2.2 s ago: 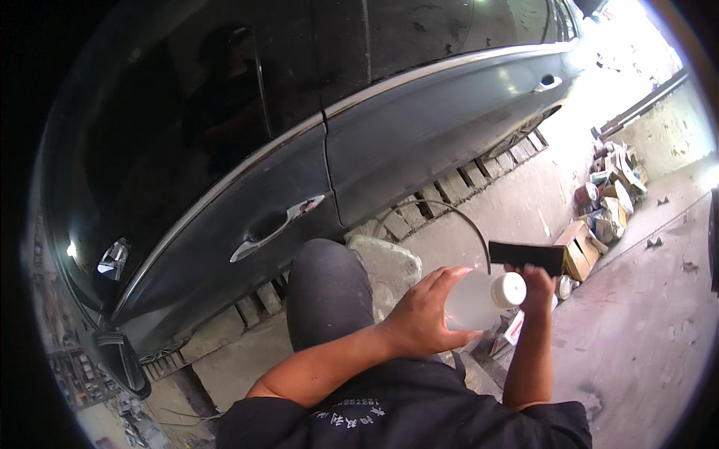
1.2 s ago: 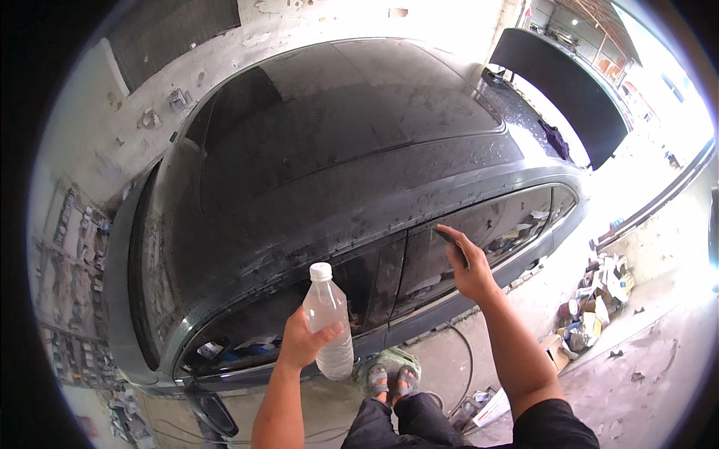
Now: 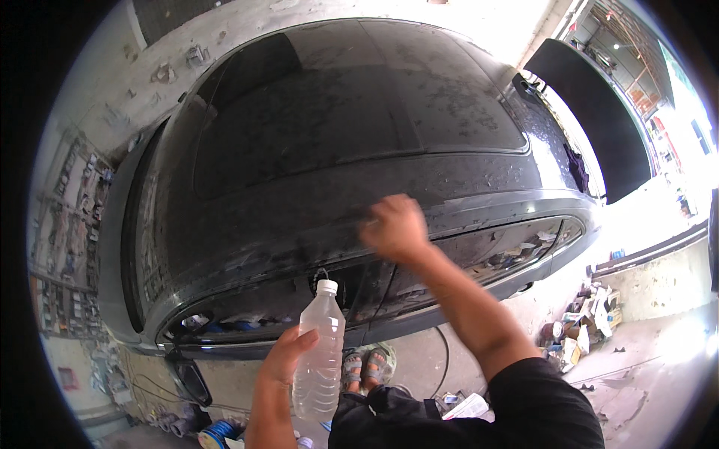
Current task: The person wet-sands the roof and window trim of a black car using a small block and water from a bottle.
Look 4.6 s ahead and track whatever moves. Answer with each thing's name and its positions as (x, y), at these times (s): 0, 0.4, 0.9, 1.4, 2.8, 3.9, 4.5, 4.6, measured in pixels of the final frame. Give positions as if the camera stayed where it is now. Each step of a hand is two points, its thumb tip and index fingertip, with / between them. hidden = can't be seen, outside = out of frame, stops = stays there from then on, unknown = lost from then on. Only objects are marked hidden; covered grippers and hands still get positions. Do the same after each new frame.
clear plastic water bottle with white cap: (319, 354) (314, 357) (263, 377) (257, 384) (286, 352) (300, 343) stops
small sanding block with black sandpaper: (380, 218) (417, 202) (244, 259) (213, 271) (347, 226) (374, 186) (292, 213) (321, 208)
left hand: (314, 333)/(326, 327) (304, 338)/(323, 330) (238, 359)/(271, 354) (229, 369)/(251, 362) (266, 326)/(301, 328) (282, 317)/(313, 319) (277, 315)/(306, 317) (278, 316)/(305, 316)
right hand: (366, 225)/(378, 219) (404, 215)/(414, 207) (241, 277)/(244, 251) (212, 277)/(221, 261) (350, 232)/(347, 204) (363, 188)/(391, 165) (293, 223)/(294, 192) (318, 217)/(323, 188)

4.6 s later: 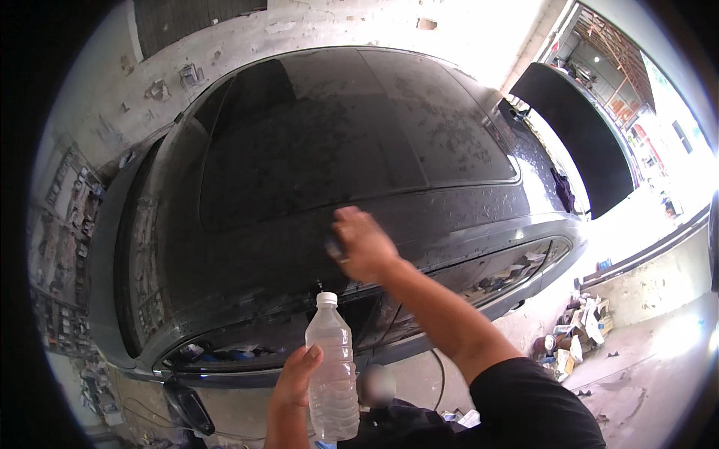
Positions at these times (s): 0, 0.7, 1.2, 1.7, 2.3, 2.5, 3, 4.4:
clear plastic water bottle with white cap: (331, 369) (350, 363) (346, 377) (345, 376) (341, 383) (330, 385) (319, 402) (258, 441)
small sanding block with black sandpaper: (340, 241) (431, 215) (429, 225) (432, 243) (392, 258) (321, 271) (303, 285) (207, 309)
left hand: (315, 346)/(333, 344) (343, 341)/(359, 341) (340, 356)/(353, 354) (336, 356)/(353, 354) (328, 357)/(349, 359) (315, 363)/(331, 359) (300, 392)/(323, 378) (240, 439)/(257, 422)
right hand: (338, 249)/(342, 221) (421, 217)/(440, 195) (422, 227)/(440, 205) (428, 248)/(448, 224) (385, 263)/(393, 252) (321, 281)/(330, 265) (299, 288)/(313, 274) (204, 318)/(212, 304)

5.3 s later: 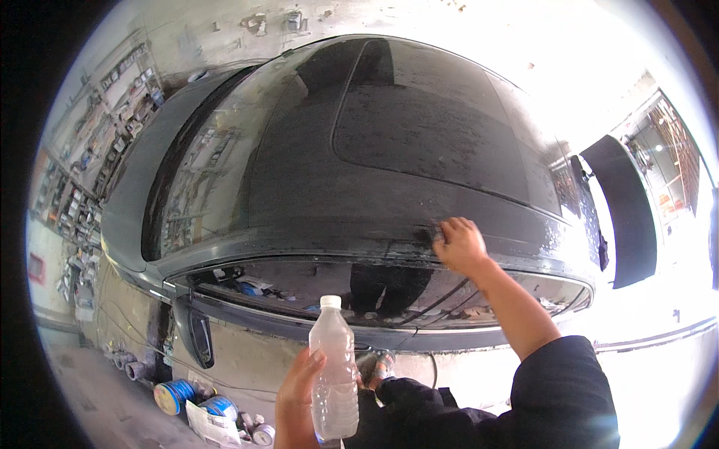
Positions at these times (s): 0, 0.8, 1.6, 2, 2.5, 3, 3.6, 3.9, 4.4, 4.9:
clear plastic water bottle with white cap: (333, 370) (442, 354) (417, 333) (474, 305) (476, 313) (463, 309) (511, 325) (527, 325) (528, 333) (535, 337)
small sanding block with black sandpaper: (439, 236) (458, 312) (440, 318) (356, 289) (285, 243) (288, 241) (394, 257) (457, 258) (459, 259) (479, 261)
left hand: (319, 356)/(333, 348) (440, 350)/(444, 326) (414, 312)/(413, 308) (373, 300)/(339, 277) (302, 244)/(279, 228) (308, 240)/(281, 219) (394, 273)/(397, 233) (457, 275)/(473, 243) (457, 275)/(477, 251) (471, 275)/(495, 261)
right hand: (436, 240)/(443, 228) (451, 316)/(445, 312) (431, 339)/(435, 322) (453, 338)/(479, 279) (470, 341)/(479, 291) (461, 339)/(468, 286) (508, 349)/(517, 308) (523, 346)/(531, 309) (524, 349)/(531, 320) (535, 351)/(538, 325)

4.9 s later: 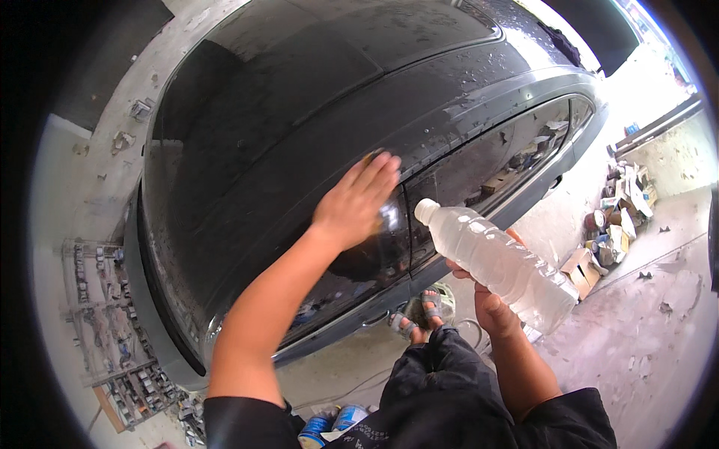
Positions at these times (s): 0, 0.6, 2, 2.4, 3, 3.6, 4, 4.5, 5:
clear plastic water bottle with white cap: (498, 265) (516, 258) (389, 274) (380, 245) (379, 220) (325, 232) (304, 249) (306, 266) (383, 254)
small sanding block with black sandpaper: (374, 193) (400, 188) (285, 274) (254, 296) (315, 236) (226, 303) (235, 285) (229, 296) (241, 287)
left hand: (379, 214)/(395, 176) (390, 210)/(410, 176) (307, 260)/(257, 275) (271, 278)/(236, 294) (335, 231)/(281, 248) (222, 291)/(220, 315) (230, 275)/(224, 301) (216, 292)/(221, 313) (232, 273)/(235, 297)
right hand: (494, 304)/(505, 229) (507, 287)/(514, 229) (394, 319)/(393, 232) (391, 287)/(379, 204) (393, 265)/(376, 180) (338, 267)/(318, 196) (318, 287)/(300, 213) (313, 314)/(305, 221) (394, 302)/(382, 207)

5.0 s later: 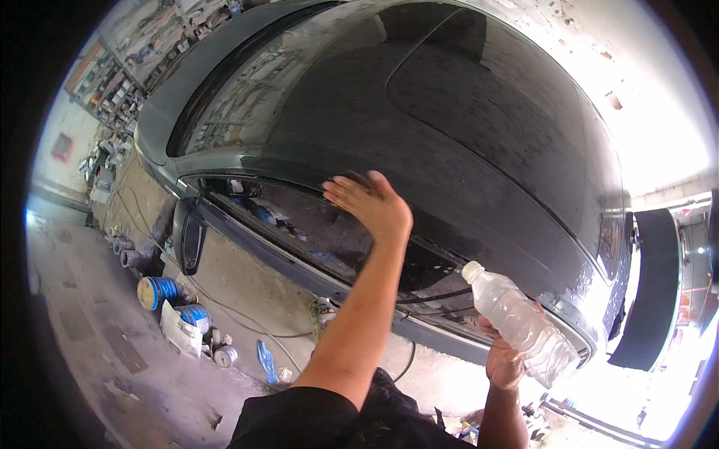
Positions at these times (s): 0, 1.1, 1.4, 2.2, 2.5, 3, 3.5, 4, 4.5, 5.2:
clear plastic water bottle with white cap: (521, 324) (554, 331) (551, 330) (547, 322) (553, 313) (549, 311) (538, 294) (538, 310) (545, 314) (567, 263)
small sanding block with black sandpaper: (356, 185) (477, 244) (379, 187) (321, 155) (486, 240) (282, 149) (341, 168) (367, 182) (406, 190) (486, 223)
left hand: (374, 173)/(333, 179) (476, 257)/(492, 227) (382, 202)/(382, 177) (328, 169)/(325, 158) (477, 246)/(481, 231) (290, 151)/(282, 146) (342, 167)/(337, 157) (367, 192)/(363, 162) (403, 209)/(439, 181) (468, 242)/(506, 215)
right hand: (517, 355)/(534, 301) (556, 356)/(557, 314) (550, 353)/(553, 314) (549, 341)/(552, 305) (553, 333)/(556, 297) (548, 334)/(551, 297) (539, 316)/(533, 279) (537, 330)/(544, 291) (545, 331)/(553, 297) (576, 282)/(569, 258)

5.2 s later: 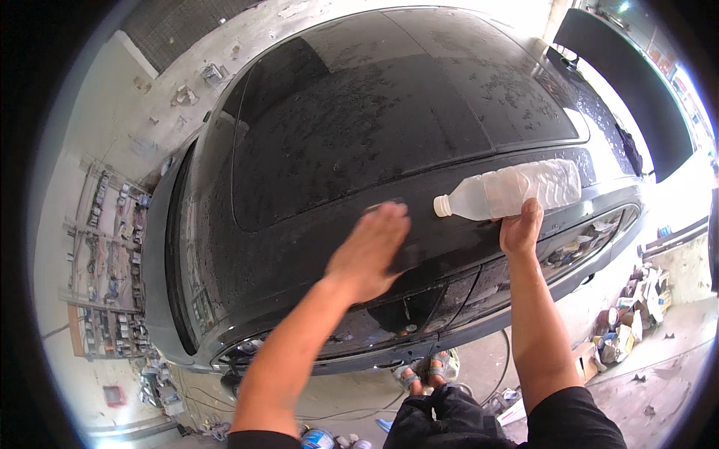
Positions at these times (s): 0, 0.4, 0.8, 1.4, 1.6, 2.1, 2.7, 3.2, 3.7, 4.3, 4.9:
clear plastic water bottle with white cap: (511, 191) (511, 194) (513, 193) (516, 191) (517, 188) (518, 189) (566, 245) (576, 277) (575, 276) (584, 263) (541, 241)
small sanding block with black sandpaper: (393, 241) (323, 254) (346, 246) (357, 242) (441, 216) (447, 217) (468, 204) (363, 261) (412, 261) (476, 252) (229, 313)
left hand: (396, 270)/(402, 218) (336, 269)/(338, 227) (349, 260)/(358, 212) (362, 248)/(369, 204) (427, 233)/(434, 188) (431, 233)/(448, 184) (460, 223)/(463, 177) (373, 268)/(375, 225) (417, 275)/(421, 248) (460, 260)/(454, 232) (239, 311)/(229, 302)
right hand: (535, 203)/(512, 178) (529, 210)/(518, 181) (533, 209)/(520, 182) (538, 205)/(517, 181) (538, 204)/(517, 181) (535, 204)/(515, 182) (583, 262)/(566, 237) (589, 300)/(587, 267) (590, 300)/(585, 263) (600, 285)/(580, 251) (562, 259)/(542, 225)

